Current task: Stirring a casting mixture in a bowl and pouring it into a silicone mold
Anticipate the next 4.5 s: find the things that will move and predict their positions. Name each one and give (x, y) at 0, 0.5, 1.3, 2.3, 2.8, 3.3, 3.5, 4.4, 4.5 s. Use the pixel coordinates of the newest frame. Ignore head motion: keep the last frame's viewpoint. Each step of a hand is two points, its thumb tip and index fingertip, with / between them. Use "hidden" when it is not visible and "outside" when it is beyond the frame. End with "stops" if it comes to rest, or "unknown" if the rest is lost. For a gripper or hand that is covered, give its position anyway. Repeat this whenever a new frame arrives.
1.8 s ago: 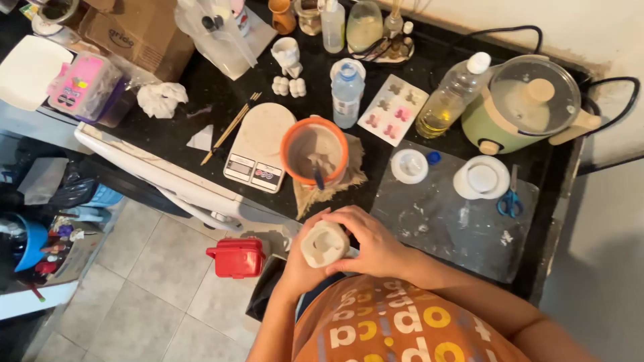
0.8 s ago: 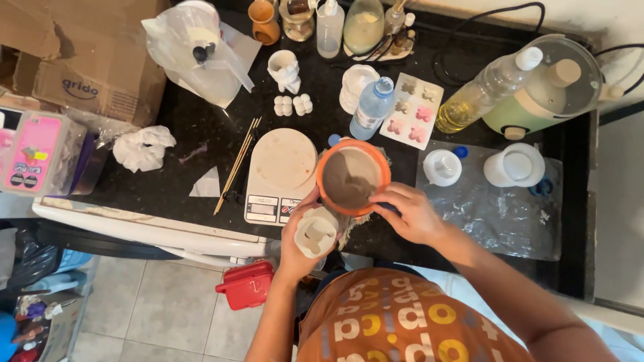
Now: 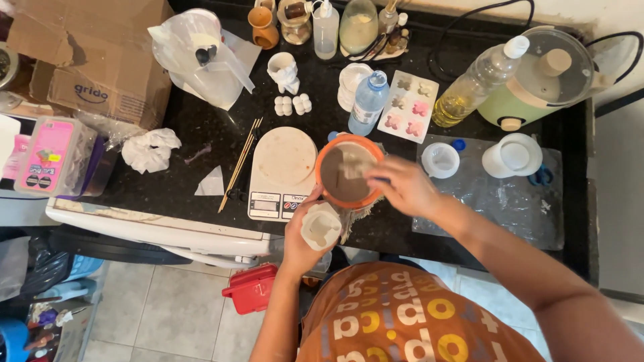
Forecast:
blue-handled spoon: (366, 173) (356, 169) (355, 183) (350, 197) (347, 185) (344, 172) (351, 171) (354, 167) (358, 173)
right hand: (367, 183)/(362, 178) (356, 174)/(353, 168) (351, 189)/(344, 187) (347, 203)/(338, 200) (334, 176)/(346, 173) (349, 179)/(354, 177) (352, 177)/(352, 178) (360, 172)/(357, 168) (359, 186)/(363, 183)

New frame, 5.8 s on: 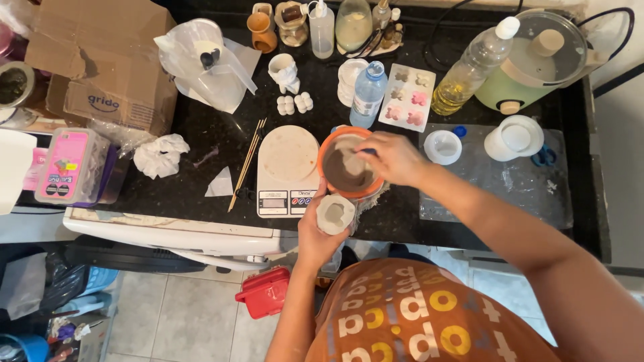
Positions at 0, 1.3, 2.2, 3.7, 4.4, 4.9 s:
white silicone mold: (334, 214) (336, 212) (312, 164) (294, 197) (294, 198) (321, 207)
blue-handled spoon: (362, 152) (369, 165) (414, 134) (359, 171) (355, 186) (356, 184)
left hand: (348, 226)/(334, 200) (348, 223)/(334, 196) (325, 178)/(302, 152) (314, 203)/(287, 187) (314, 204)/(288, 187) (340, 220)/(324, 183)
right hand: (359, 156)/(357, 152) (373, 172)/(370, 171) (454, 118)/(444, 120) (356, 176)/(356, 172) (352, 190)/(351, 186) (363, 190)/(356, 190)

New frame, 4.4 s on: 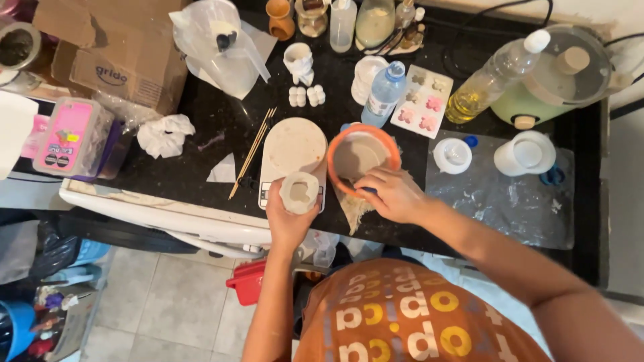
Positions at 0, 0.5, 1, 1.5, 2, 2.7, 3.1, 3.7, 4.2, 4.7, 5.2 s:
white silicone mold: (299, 193) (326, 206) (336, 212) (336, 209) (337, 210) (318, 186) (329, 164) (350, 160) (349, 162) (350, 165) (326, 166)
blue-handled spoon: (362, 187) (364, 186) (367, 161) (372, 182) (372, 161) (402, 153) (439, 129) (432, 123) (407, 165) (416, 145) (422, 116)
left hand: (319, 201)/(294, 182) (345, 220)/(332, 181) (345, 226)/(337, 198) (345, 222)/(340, 195) (346, 222)/(340, 195) (331, 200)/(312, 172) (338, 176)/(319, 152) (362, 175)/(340, 145) (367, 176)/(341, 145) (369, 178)/(344, 147) (348, 178)/(321, 151)
right hand: (359, 191)/(358, 187) (370, 192)/(363, 191) (371, 168)/(369, 164) (373, 194)/(374, 190) (373, 168)/(373, 165) (439, 144)/(425, 146) (489, 106)/(471, 108) (468, 95)/(446, 105) (424, 170)/(407, 154) (440, 142)/(423, 134) (465, 99)/(449, 103)

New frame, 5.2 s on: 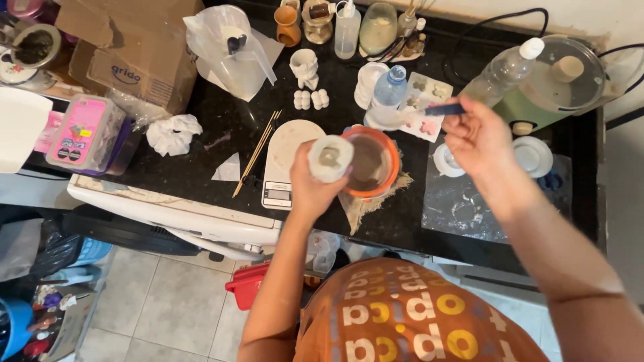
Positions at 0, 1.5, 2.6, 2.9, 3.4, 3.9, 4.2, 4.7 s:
white silicone mold: (330, 159) (327, 158) (367, 149) (368, 151) (365, 153) (354, 158) (352, 158) (299, 179)
blue-handled spoon: (423, 113) (435, 125) (453, 71) (431, 100) (421, 138) (433, 119) (428, 113) (389, 145)
left hand: (351, 172)/(325, 145) (343, 171)/(319, 146) (380, 166)/(360, 133) (381, 170)/(361, 134) (382, 171)/(367, 135) (374, 170)/(353, 135) (371, 172)/(350, 138) (325, 190)/(303, 165)
right hand: (464, 96)/(448, 101) (484, 96)/(471, 108) (509, 4)/(485, 29) (465, 64)/(446, 77) (440, 146)/(430, 138) (500, 92)/(476, 97) (492, 83)/(472, 94) (407, 138)/(404, 139)

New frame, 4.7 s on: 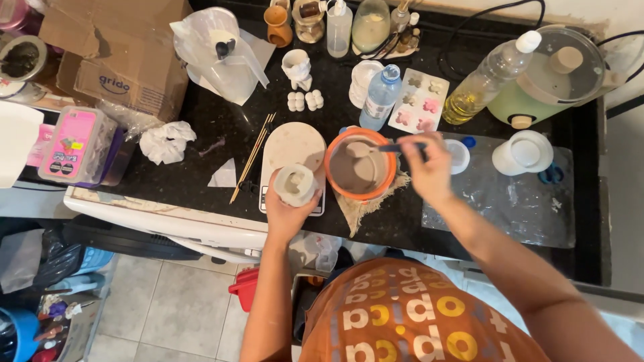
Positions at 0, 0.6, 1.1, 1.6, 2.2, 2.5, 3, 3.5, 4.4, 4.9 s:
white silicone mold: (295, 185) (321, 202) (308, 177) (354, 156) (362, 163) (361, 161) (360, 159) (347, 158) (414, 214) (428, 213)
blue-handled spoon: (385, 148) (375, 178) (413, 148) (462, 97) (450, 119) (430, 160) (420, 167) (433, 113) (413, 168) (413, 168)
left hand: (321, 195)/(298, 171) (347, 215)/(327, 181) (329, 189)/(305, 163) (368, 174)/(350, 143) (375, 180)/(359, 143) (377, 178)/(361, 142) (375, 176)/(359, 141) (366, 172)/(347, 142) (440, 224)/(409, 196) (436, 216)/(414, 193)
right hand: (404, 140)/(401, 141) (386, 169)/(386, 171) (454, 123)/(450, 131) (527, 49)/(509, 67) (506, 79)/(486, 87) (473, 164)/(460, 152) (441, 185)/(436, 169) (498, 87)/(481, 90) (453, 236)/(450, 188) (428, 225)/(429, 193)

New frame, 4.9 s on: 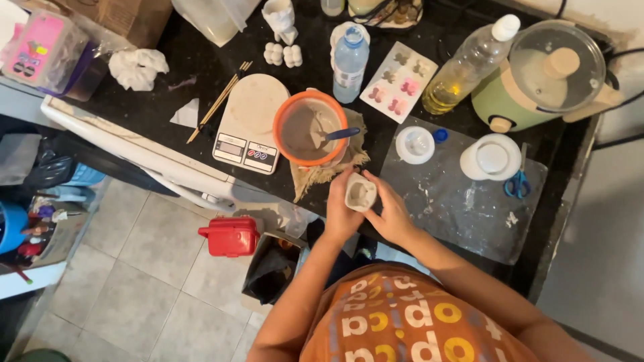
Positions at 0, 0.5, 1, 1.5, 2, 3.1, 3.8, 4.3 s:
white silicone mold: (360, 193) (360, 196) (384, 191) (442, 129) (459, 132) (443, 137) (388, 119) (388, 129)
left hand: (369, 198)/(349, 169) (366, 199)/(349, 168) (384, 205)/(367, 167) (409, 190)/(413, 141) (382, 189)/(424, 121) (391, 146)/(405, 132) (351, 156)/(367, 125) (351, 161)/(364, 134)
right hand: (359, 206)/(365, 173) (359, 204)/(360, 171) (362, 208)/(383, 162) (429, 129)/(450, 83) (459, 160)/(455, 72) (404, 192)/(454, 87) unknown

